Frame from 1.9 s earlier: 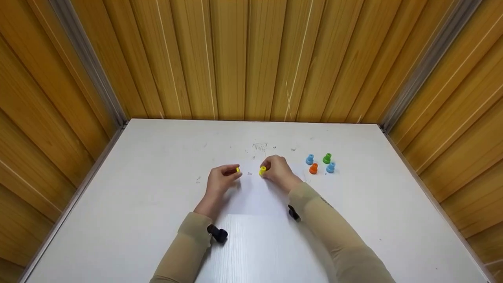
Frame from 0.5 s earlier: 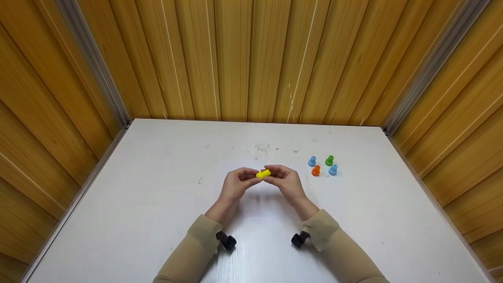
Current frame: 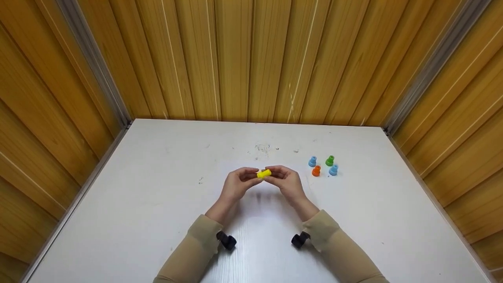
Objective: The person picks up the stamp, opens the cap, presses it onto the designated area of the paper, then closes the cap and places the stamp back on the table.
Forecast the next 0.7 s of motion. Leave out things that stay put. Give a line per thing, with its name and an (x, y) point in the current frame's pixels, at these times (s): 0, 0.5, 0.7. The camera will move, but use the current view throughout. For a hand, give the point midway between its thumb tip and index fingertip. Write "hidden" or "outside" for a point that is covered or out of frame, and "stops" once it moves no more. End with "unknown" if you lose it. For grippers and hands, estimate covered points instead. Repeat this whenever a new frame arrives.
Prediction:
left hand: (264, 177) (243, 186) (242, 189)

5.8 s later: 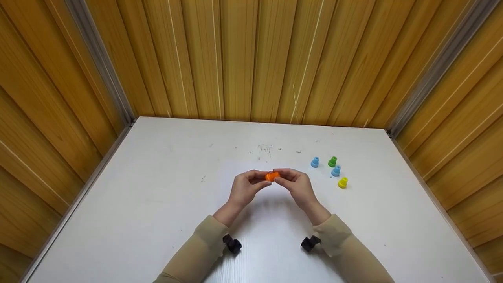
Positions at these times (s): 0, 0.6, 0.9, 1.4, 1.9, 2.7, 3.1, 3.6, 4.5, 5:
orange stamp: (273, 176) (281, 168) (283, 164) (280, 169) (279, 173) (279, 172) (279, 172) (279, 172) (287, 158) (273, 171)
orange stamp cap: (268, 178) (257, 169) (252, 167) (250, 166) (249, 166) (249, 165) (249, 166) (248, 165) (255, 169) (262, 174)
left hand: (275, 181) (264, 172) (259, 170) (257, 170) (256, 169) (256, 169) (255, 169) (255, 168) (262, 172) (269, 178)
right hand: (278, 177) (286, 169) (287, 165) (284, 171) (282, 175) (282, 177) (282, 177) (282, 177) (291, 160) (277, 172)

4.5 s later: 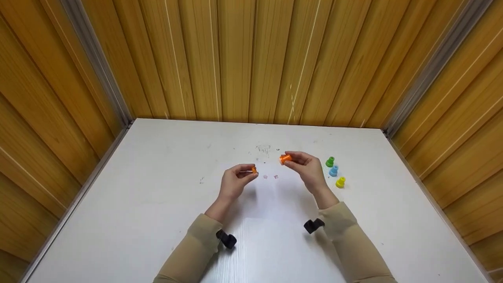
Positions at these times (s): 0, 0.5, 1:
orange stamp: (285, 159) (272, 171) (268, 175)
orange stamp cap: (254, 170) (261, 174) (263, 176)
left hand: (261, 173) (268, 179) (269, 179)
right hand: (289, 160) (275, 173) (272, 176)

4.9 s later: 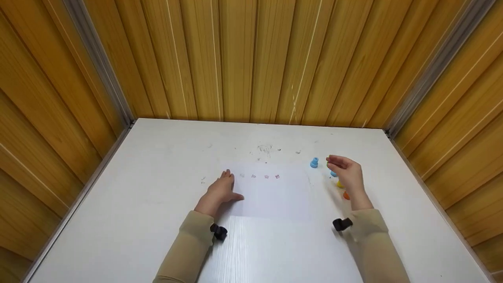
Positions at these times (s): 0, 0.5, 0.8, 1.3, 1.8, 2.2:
light blue stamp: (314, 163) (314, 162) (314, 163) (313, 162) (308, 162) (301, 162)
right hand: (333, 162) (322, 160) (320, 161) (317, 161) (314, 162) (307, 161)

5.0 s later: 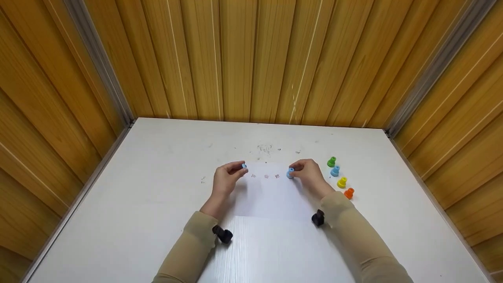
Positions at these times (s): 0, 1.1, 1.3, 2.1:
light blue stamp: (290, 172) (289, 173) (290, 173) (295, 161)

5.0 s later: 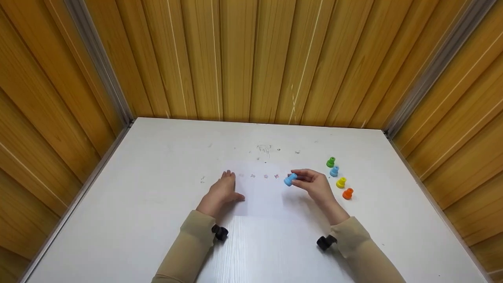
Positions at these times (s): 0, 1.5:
light blue stamp: (290, 179) (354, 207)
right hand: (296, 179) (358, 209)

